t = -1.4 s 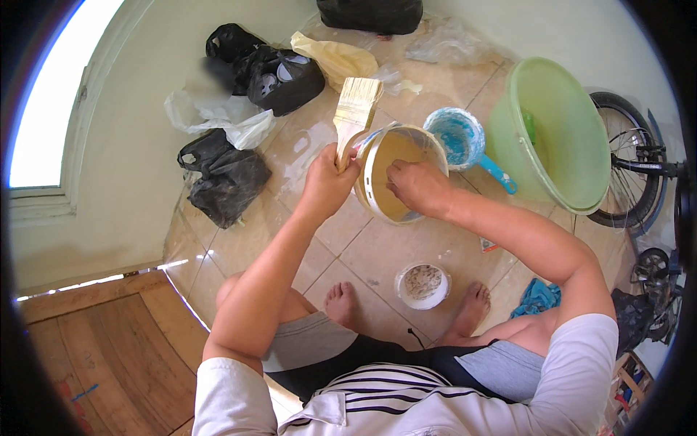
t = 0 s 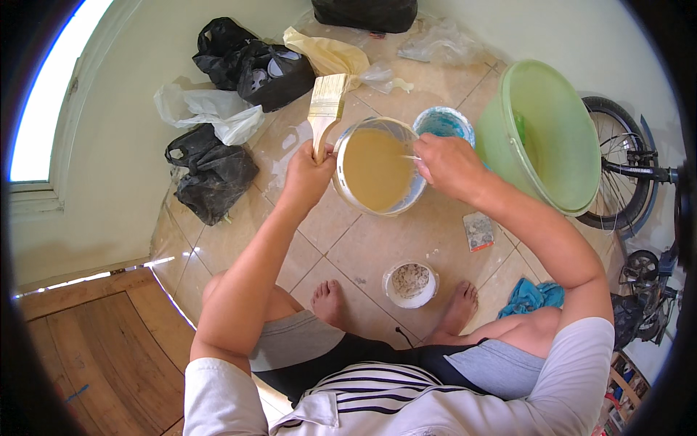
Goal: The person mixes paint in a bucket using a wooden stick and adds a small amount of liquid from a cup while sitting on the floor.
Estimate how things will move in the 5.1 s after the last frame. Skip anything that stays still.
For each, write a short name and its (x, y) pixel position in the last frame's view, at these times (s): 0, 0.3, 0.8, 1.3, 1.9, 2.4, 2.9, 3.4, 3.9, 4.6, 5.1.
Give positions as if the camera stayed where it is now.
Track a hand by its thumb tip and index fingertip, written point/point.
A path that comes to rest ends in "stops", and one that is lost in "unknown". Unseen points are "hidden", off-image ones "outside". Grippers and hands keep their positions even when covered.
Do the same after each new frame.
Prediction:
wooden paintbrush: (323, 114) (326, 114) (306, 115) (283, 116) (346, 157) (355, 158) (345, 162) (341, 163) (335, 163) (352, 168) (342, 170)
wooden stirring stick: (412, 157) (413, 156) (406, 148) (388, 146) (396, 139) (396, 137) (395, 139) (396, 138) (399, 138) (382, 155) (379, 155)
white bucket of yellow paint: (381, 166) (380, 168) (367, 163) (355, 166) stops
left hand: (335, 154)/(329, 153) (338, 154)/(330, 152) (325, 152)/(320, 153) (301, 145)/(293, 150) (325, 168)/(306, 183) (341, 170)/(320, 180) (335, 173)/(313, 183) (332, 174)/(311, 184) (327, 172)/(308, 180) (340, 181)/(321, 185) (336, 181)/(316, 185)
right hand: (416, 163)/(423, 156) (423, 162)/(429, 156) (421, 148)/(429, 146) (408, 143)/(417, 145) (411, 133)/(417, 134) (409, 129)/(414, 134) (415, 128)/(419, 133) (422, 126)/(426, 129) (428, 126)/(429, 127) (400, 170)/(386, 157) (409, 168)/(397, 156)

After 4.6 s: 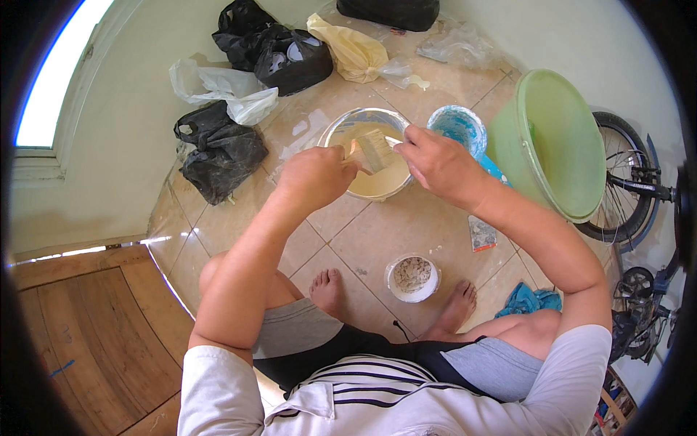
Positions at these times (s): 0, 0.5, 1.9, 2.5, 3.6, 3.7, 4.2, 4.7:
wooden paintbrush: (367, 155) (356, 157) (353, 151) (360, 148) (360, 147) (352, 143) (364, 145) (354, 139)
wooden stirring stick: (399, 145) (397, 143) (399, 147) (413, 128) (408, 146) (409, 145) (411, 132) (412, 144)
left hand: (354, 166)/(334, 170) (349, 167)/(328, 169) (345, 150)/(330, 173) (348, 150)/(332, 174) (351, 149)/(334, 172) (347, 146)/(331, 170) (351, 150)/(333, 172) (348, 144)/(330, 165)
right hand: (415, 161)/(402, 147) (425, 159)/(414, 146) (450, 172)/(431, 154) (446, 136)/(447, 133) (441, 153)/(435, 155) (445, 152)/(440, 155) (450, 140)/(439, 143) (449, 154)/(444, 159)

